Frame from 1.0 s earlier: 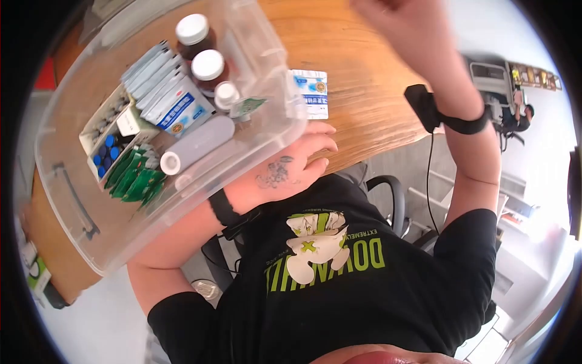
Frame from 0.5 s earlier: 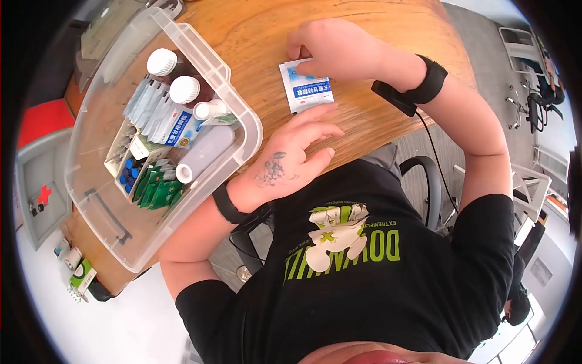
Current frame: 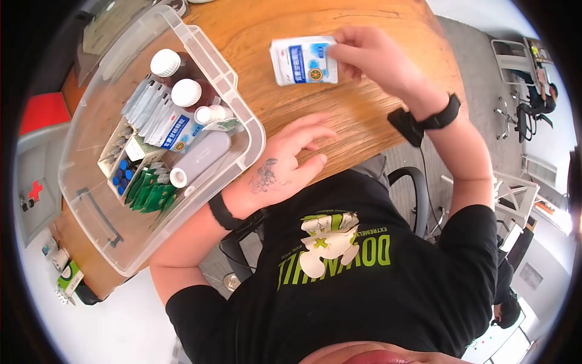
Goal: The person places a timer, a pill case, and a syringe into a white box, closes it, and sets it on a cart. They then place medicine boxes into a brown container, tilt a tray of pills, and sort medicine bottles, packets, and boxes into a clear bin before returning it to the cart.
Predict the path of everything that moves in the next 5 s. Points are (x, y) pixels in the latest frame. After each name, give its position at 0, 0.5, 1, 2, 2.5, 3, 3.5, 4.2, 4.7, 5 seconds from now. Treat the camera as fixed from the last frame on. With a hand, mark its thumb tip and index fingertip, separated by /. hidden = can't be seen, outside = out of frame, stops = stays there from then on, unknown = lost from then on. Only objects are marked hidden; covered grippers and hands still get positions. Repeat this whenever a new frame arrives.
blue and white medicine packet: (305, 61) (322, 125) (323, 37) (175, 144) (181, 140) (181, 140) (181, 140) (193, 134) hidden hidden
left hand: (318, 160)/(333, 135) (320, 166)/(333, 138) (324, 168)/(332, 153) (328, 161)/(325, 153) (322, 170)/(331, 156) (325, 185)/(339, 156) (128, 300)/(84, 316) (122, 275)/(82, 249) unknown
right hand: (328, 53)/(329, 58) (348, 99)/(340, 78) (384, 32)/(380, 25) (172, 125)/(173, 117) (98, 121)/(77, 122) (284, 117)/(265, 32) (269, 161)/(246, 31) (269, 139)/(241, 71) unknown

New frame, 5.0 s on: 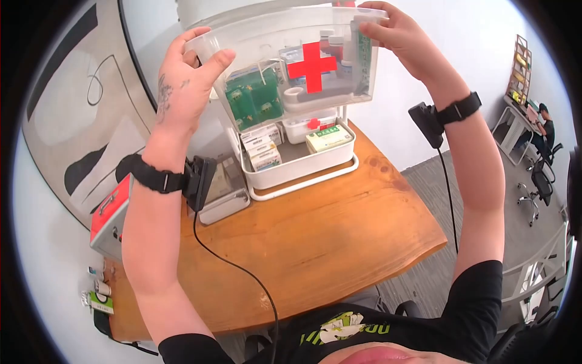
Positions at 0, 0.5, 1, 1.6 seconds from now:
clear plastic bin with red cross: (291, 68) (289, 51) (291, 48) (293, 64)
left hand: (234, 48)/(210, 30) (245, 15)/(216, 5) (254, 25)/(228, 15) (269, 49)/(252, 45)
right hand: (360, 28)/(357, 10) (357, 4)/outside (341, 15)/(341, 5) (332, 38)/(336, 28)

